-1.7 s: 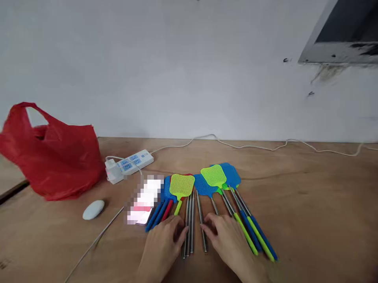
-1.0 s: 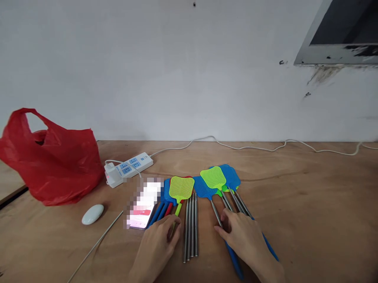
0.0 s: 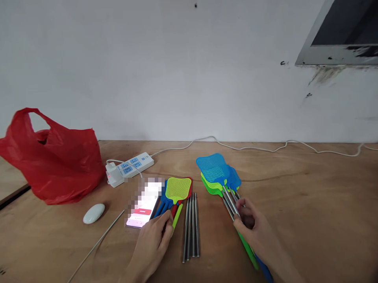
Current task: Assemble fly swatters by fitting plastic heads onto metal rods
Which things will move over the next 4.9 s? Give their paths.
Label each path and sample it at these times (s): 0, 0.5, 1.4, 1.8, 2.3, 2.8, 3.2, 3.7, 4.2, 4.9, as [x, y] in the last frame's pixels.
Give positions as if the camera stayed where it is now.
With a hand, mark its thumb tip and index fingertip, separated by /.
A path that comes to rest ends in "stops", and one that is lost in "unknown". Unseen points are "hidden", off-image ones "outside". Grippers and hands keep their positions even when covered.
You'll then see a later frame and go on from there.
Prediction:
blue swatter head: [213, 168] [217, 167] [249, 165] [268, 170] [264, 179] [249, 193] [258, 192] [255, 198] [252, 199] [249, 197]
blue handle grip: [265, 270] [270, 271] [255, 258] [240, 255] [205, 231] [187, 244] [184, 245] [177, 245] [181, 246] [183, 241]
metal telescopic rod: [233, 204] [236, 197] [251, 214] [252, 214] [228, 209] [207, 226] [206, 226] [203, 226] [205, 228] [206, 224]
left hand: [171, 219]/[169, 233] [176, 220]/[174, 235] [174, 223]/[178, 221] [169, 225]/[174, 225] [187, 226]/[191, 226] [199, 240]/[197, 249] [193, 239]/[190, 252] [189, 241]/[188, 248] [195, 242]/[194, 251] [195, 236]/[194, 245]
right hand: [233, 217]/[236, 213] [233, 201]/[234, 210] [247, 193]/[247, 200] [252, 194]/[252, 205] [240, 197]/[236, 199] [219, 212]/[219, 213] [228, 207]/[231, 206] [220, 213]/[220, 213] [215, 220]/[215, 218] [239, 200]/[220, 205]

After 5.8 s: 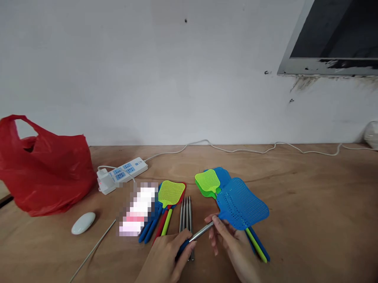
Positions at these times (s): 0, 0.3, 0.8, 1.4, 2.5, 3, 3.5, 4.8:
blue swatter head: [242, 204] [243, 208] [264, 195] [231, 206] [253, 195] [249, 177] [208, 187] [190, 221]
blue handle grip: [182, 248] [184, 250] [169, 248] [167, 241] [192, 247] [171, 217] hidden hidden
metal telescopic rod: [202, 231] [203, 236] [202, 227] [192, 226] [211, 229] [234, 241] [228, 221] [223, 220]
left hand: [192, 241]/[191, 253] [193, 244]/[189, 257] [180, 241]/[177, 253] [180, 238]/[178, 243] [186, 244]/[189, 262] [171, 218]/[168, 220] [173, 211]/[170, 209] [185, 215]/[183, 206]
right hand: [213, 217]/[207, 222] [213, 221]/[210, 225] [235, 204]/[235, 209] [246, 211]/[242, 227] [227, 209]/[224, 215] [237, 199]/[238, 213] [221, 212]/[225, 228] [208, 221]/[208, 216]

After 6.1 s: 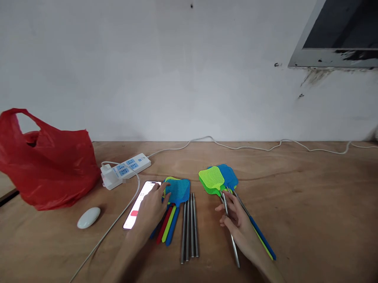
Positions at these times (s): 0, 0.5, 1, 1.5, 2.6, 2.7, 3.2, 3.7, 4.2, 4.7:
metal telescopic rod: [231, 232] [211, 229] [211, 229] [201, 227] [204, 224] stops
lime-yellow swatter head: [211, 178] [211, 178] [211, 178] [211, 178] [211, 178] [211, 178] [212, 179] [213, 171] [238, 162] [261, 177]
lime-yellow handle grip: [249, 243] [249, 243] [249, 243] [249, 243] [249, 243] [249, 243] [257, 252] [264, 247] hidden hidden
metal telescopic rod: [227, 203] [227, 203] [227, 203] [227, 203] [227, 203] [227, 203] [227, 204] [233, 198] [241, 200] [237, 204]
left hand: [168, 192]/[170, 186] [176, 213]/[178, 213] [182, 225]/[181, 230] [183, 224]/[186, 230] [183, 223]/[187, 224] [181, 220]/[184, 225] [185, 220]/[182, 233] [183, 219]/[179, 235] [185, 220]/[179, 241] [185, 220]/[182, 237]
right hand: [222, 214]/[222, 193] [215, 205]/[212, 198] [215, 239]/[217, 240] [209, 264]/[207, 245] [231, 211]/[226, 209] [232, 212]/[230, 210] [233, 212]/[236, 219] [235, 206]/[238, 213] [239, 200]/[236, 208] [239, 200]/[234, 198]

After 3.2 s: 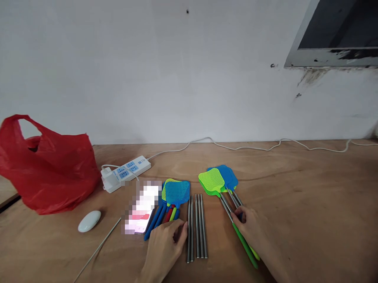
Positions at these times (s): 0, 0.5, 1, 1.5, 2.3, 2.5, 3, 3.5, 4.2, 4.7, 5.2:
lime-yellow swatter head: [211, 180] [213, 172] [237, 163] [259, 177] [191, 216] [190, 221] [185, 225] [184, 228] [196, 212] [182, 193] [184, 193]
lime-yellow handle grip: [254, 252] [258, 246] [243, 248] [216, 235] [254, 256] [261, 260] [282, 271] [268, 272] [249, 274] [242, 266] [226, 259]
metal telescopic rod: [227, 205] [232, 199] [240, 201] [237, 205] [221, 239] [223, 240] [222, 240] [237, 221] [231, 219] [237, 228] [242, 217]
left hand: [185, 222]/[183, 236] [183, 220]/[180, 238] [186, 222]/[179, 243] [185, 222]/[183, 239] [174, 217]/[175, 205] [182, 222]/[183, 218] [180, 220]/[178, 209] [177, 218]/[179, 210] [187, 222]/[190, 218] [175, 194]/[179, 189] [173, 195]/[177, 192]
right hand: [233, 213]/[237, 221] [235, 207]/[239, 214] [239, 201]/[235, 209] [238, 201]/[234, 199] [217, 237]/[211, 251] [216, 240]/[218, 261] [212, 238]/[219, 257] [224, 222]/[221, 223] [218, 220]/[207, 217] [229, 207]/[219, 217] [240, 201]/[233, 218]

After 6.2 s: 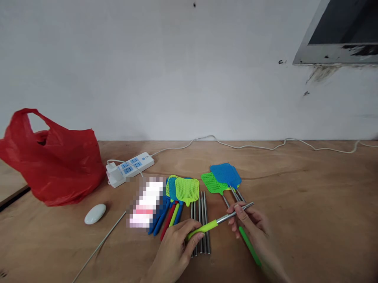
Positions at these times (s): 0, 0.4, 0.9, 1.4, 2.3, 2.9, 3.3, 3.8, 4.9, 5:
lime-yellow handle grip: [203, 229] [198, 224] [182, 227] [183, 215] stops
metal telescopic rod: [234, 213] [248, 210] [244, 216] [241, 217] [238, 212] [228, 214] [220, 217] [210, 218] stops
metal rod with green grip: [240, 230] [240, 230] [240, 230] [240, 230] [240, 230] [240, 230] [240, 230] [240, 230] [234, 220] [233, 219]
left hand: [203, 232]/[205, 238] [194, 231]/[190, 245] [180, 227]/[173, 242] [178, 223]/[176, 231] [185, 219]/[178, 232] [183, 217]/[178, 230] [183, 217]/[178, 230] [182, 218]/[178, 231] [188, 226]/[192, 230] [187, 225]/[192, 229]
right hand: [234, 207]/[228, 214] [260, 199]/[255, 206] [251, 199]/[248, 208] [249, 200]/[244, 209] [236, 199]/[232, 197] [225, 206]/[229, 211] [218, 218]/[212, 209] [214, 225]/[205, 212] [233, 219]/[227, 217] [232, 220]/[226, 215]

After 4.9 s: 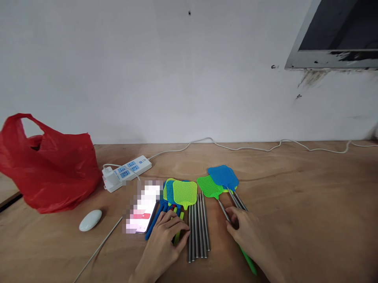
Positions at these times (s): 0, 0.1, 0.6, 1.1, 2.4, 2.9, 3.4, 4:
lime-yellow swatter head: [185, 193] [185, 193] [184, 190] [181, 189] [179, 183] [179, 183] [179, 183] hidden
green swatter head: [209, 186] [209, 187] [207, 189] [211, 183] [191, 212] [189, 211] [184, 206] [182, 190]
metal rod with green grip: [230, 222] [230, 222] [228, 226] [235, 224] [232, 232] [237, 231] [230, 233] [238, 222]
left hand: [186, 230]/[190, 234] [185, 229]/[190, 233] [186, 224]/[190, 204] [183, 221]/[187, 204] [187, 216]/[182, 208] [184, 213]/[176, 202] [173, 203]/[168, 194] [178, 180]/[179, 179]
right hand: [231, 222]/[225, 219] [230, 222]/[224, 218] [227, 226]/[220, 212] [231, 222]/[223, 205] [216, 224]/[213, 234] [216, 223]/[211, 228] [211, 224]/[214, 248] [225, 215]/[223, 227]

